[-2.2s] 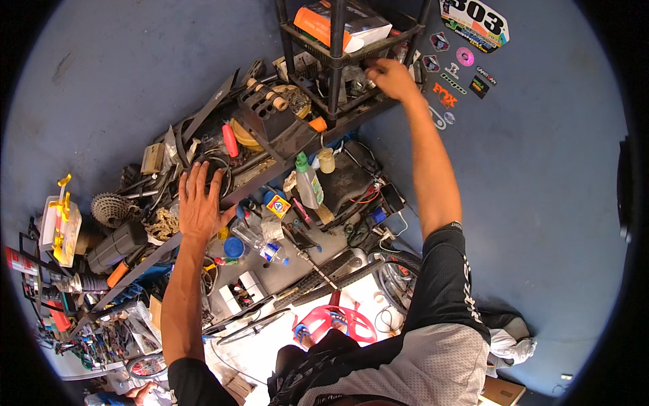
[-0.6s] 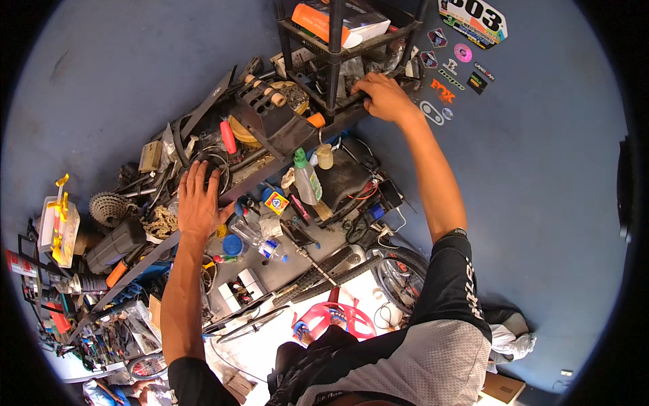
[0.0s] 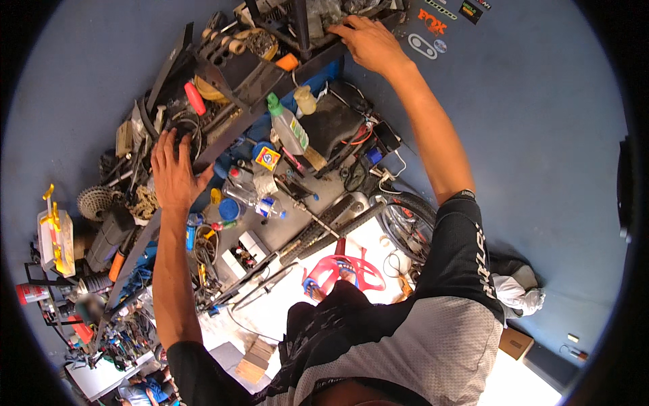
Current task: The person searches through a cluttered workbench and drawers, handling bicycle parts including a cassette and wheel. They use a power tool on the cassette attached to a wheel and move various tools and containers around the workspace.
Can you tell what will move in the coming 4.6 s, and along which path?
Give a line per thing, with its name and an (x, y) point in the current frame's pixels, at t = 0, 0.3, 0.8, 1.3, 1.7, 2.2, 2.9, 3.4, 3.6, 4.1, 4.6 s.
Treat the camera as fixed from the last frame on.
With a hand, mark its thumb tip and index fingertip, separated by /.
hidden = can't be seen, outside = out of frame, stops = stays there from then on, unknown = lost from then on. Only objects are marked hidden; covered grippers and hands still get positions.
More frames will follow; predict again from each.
red plastic chair: (343, 273) (343, 273) (343, 273) (343, 273) (345, 278) (361, 281) (403, 283) (407, 274) stops
right hand: (350, 43)/(331, 28) (372, 110)/(362, 88) (378, 248)/(383, 248) (364, 246)/(366, 240) (367, 257)/(376, 244) (394, 269)/(403, 264) (424, 279)/(432, 275) (363, 267)/(363, 255) (344, 268)/(344, 256) (320, 263)/(318, 254) (325, 219)/(322, 204)

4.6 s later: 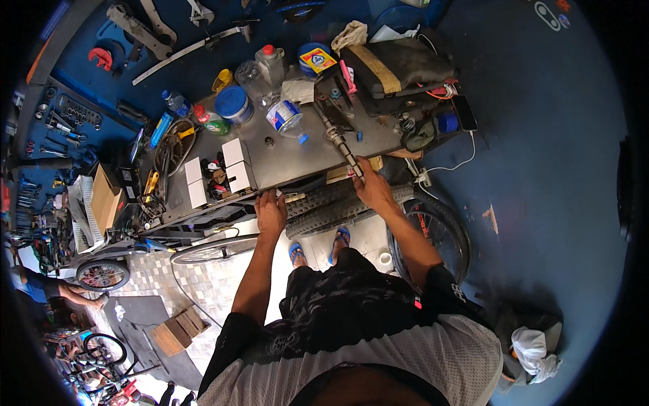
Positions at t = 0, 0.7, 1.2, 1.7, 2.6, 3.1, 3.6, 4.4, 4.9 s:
long metal press tool with T-handle: (335, 137) (357, 121) stops
large clear water bottle with blue cap: (278, 110) (278, 110) (278, 110) (288, 109) (248, 65) (253, 62) (259, 60) (241, 49) (201, 71)
left hand: (281, 195)/(273, 189) (288, 188)/(275, 189) (294, 200)/(278, 185) (298, 200)/(279, 181) (296, 200)/(279, 184) (213, 119)/(206, 119) (227, 96)/(230, 91) (198, 115)/(196, 112) (204, 113)/(198, 111)
right hand: (357, 177)/(361, 155) (387, 152)/(394, 142) (313, 142)/(324, 122) (306, 141)/(318, 123) (256, 54)/(262, 25) (259, 85)/(289, 41) (254, 75)/(281, 42) (245, 74)/(267, 39) (201, 91)/(221, 57)

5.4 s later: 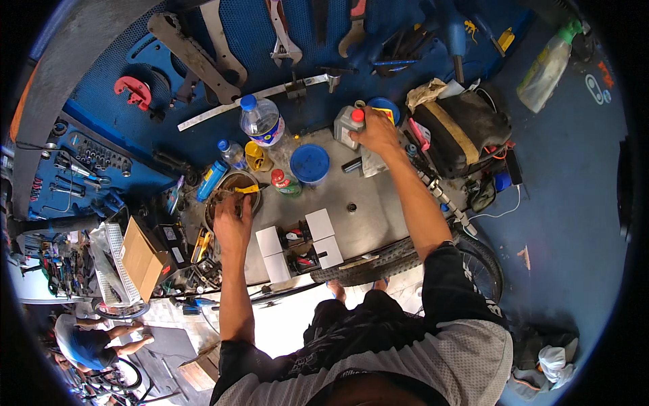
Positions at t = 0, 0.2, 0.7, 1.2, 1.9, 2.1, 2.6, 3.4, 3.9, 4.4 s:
long metal press tool with T-handle: (435, 188) (435, 188) (435, 188) (432, 179) (413, 199) (415, 206) (452, 187) (482, 79) (460, 58) (435, 48)
grey square bottle with red cap: (349, 126) (349, 151) (336, 130) (334, 124) stops
left hand: (246, 199)/(238, 195) (238, 226)/(233, 224) (261, 247)/(258, 245) (296, 264)/(293, 260) (375, 273)/(371, 270) (384, 267)/(379, 262) (394, 221)/(390, 206) (377, 224)/(364, 213) (377, 228)/(366, 214) (376, 230)/(367, 217)
right hand: (354, 135)/(365, 114) (361, 163)/(360, 137) (343, 137)/(341, 110) (423, 181)/(430, 171) (416, 226)/(422, 226) (415, 231)/(414, 232) (447, 232)/(443, 235) (462, 121)/(450, 134) (439, 92)/(428, 103) (413, 76)/(404, 79)

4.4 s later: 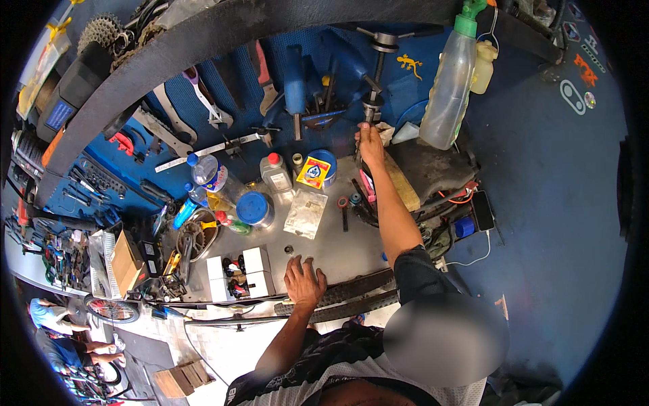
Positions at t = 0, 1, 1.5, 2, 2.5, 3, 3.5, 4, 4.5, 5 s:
long metal press tool with T-handle: (374, 93) (351, 138) (351, 138) (351, 138) hidden hidden hidden hidden hidden hidden
left hand: (318, 273)/(309, 260) (323, 266)/(312, 256) (322, 308)/(315, 297) (210, 370)/(210, 368) (140, 346)/(142, 350) (91, 290)/(94, 295) (84, 229)/(83, 222) (120, 210)/(124, 205) (132, 208)/(132, 204) (110, 212)/(111, 208)
right hand: (363, 124)/(358, 127) (331, 177)/(342, 154) (314, 266)/(313, 247) (183, 335)/(177, 327) (125, 306)/(122, 300) (82, 270)/(77, 266) (102, 288)/(98, 281) (120, 312)/(120, 307) (126, 308)/(129, 304) (126, 305)/(129, 301)

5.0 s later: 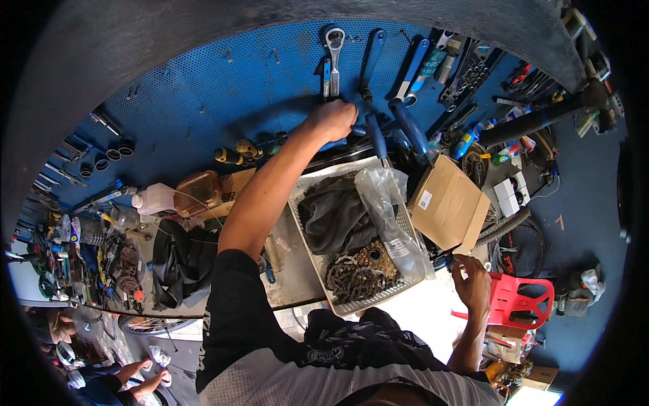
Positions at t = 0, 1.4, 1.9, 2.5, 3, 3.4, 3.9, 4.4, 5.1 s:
dark grey cloth bundle: (333, 215) (332, 181) (334, 204) (301, 194) (320, 195) (314, 198) (306, 213) (322, 219) (322, 219)
rusty bicycle cassette: (372, 258) (372, 258) (372, 258) (366, 250) (374, 233) (385, 205) (392, 199) (394, 193) (405, 185)
clear plastic bag: (390, 218) (390, 218) (379, 186) (367, 190) (380, 174) (403, 175) (435, 176) (467, 178) (484, 206)
bicycle chain: (352, 281) (352, 281) (352, 281) (352, 281) (359, 270) (359, 238) (354, 249) (342, 227) (349, 257)
small purple-grey rag: hidden hidden hidden hidden (407, 298) (407, 298) (407, 298) (400, 264) (381, 248)
left hand: (347, 128)/(347, 122) (302, 194)/(300, 155) (312, 210)/(332, 187) (329, 224)/(331, 217) (311, 207)/(323, 194) (313, 171)/(316, 152) (298, 184)/(297, 161) (375, 270)/(382, 240) (329, 235)/(344, 205)
right hand: (456, 267)/(459, 257) (421, 226)/(421, 213) (398, 222)/(393, 211) (382, 264)/(375, 253) (394, 247)/(391, 233) (404, 219)/(405, 203) (413, 201)/(417, 185) (411, 199)/(417, 181) (420, 191)/(429, 171)

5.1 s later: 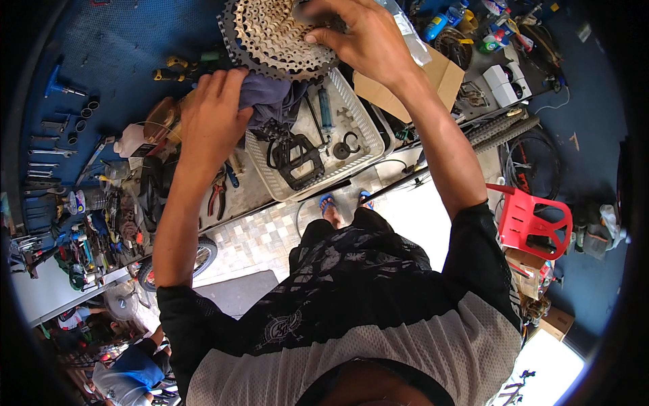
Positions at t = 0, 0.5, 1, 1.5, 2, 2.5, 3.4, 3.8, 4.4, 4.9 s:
dark grey cloth bundle: (245, 101) (245, 101) (278, 84) (218, 38) (208, 41) (274, 74) (272, 73) (268, 68) (214, 45) (233, 44)
rusty bicycle cassette: (279, 28) (279, 21) (342, 12) (361, 22) (367, 15) (365, 28) (376, 64) (385, 69) (400, 62) (398, 60)
clear plastic bag: (408, 36) (407, 32) (405, 52) hidden hidden hidden outside outside outside outside
bicycle chain: (270, 130) (249, 102) (264, 117) (264, 117) (264, 117) (264, 117) (264, 117) (264, 117) (264, 117) hidden
small purple-grey rag: (272, 99) (328, 157) stops
left hand: (244, 110)/(241, 73) (306, 181)/(301, 139) (259, 106)/(247, 68) (196, 44)/(186, 21) (187, 43)/(173, 18) (280, 108)/(289, 83) (297, 123)/(287, 116) (257, 79)/(259, 66) (187, 34)/(192, 21) (188, 41)/(197, 15)
right hand: (310, 34)/(312, 11) (311, 31)/(310, 9) (374, 29)/(379, 5) (387, 44)/(393, 17) (404, 38)/(411, 15) (399, 55)/(404, 30) (411, 66)/(396, 45) (409, 68)/(395, 46) (423, 68)/(407, 45) (424, 72)/(409, 48)

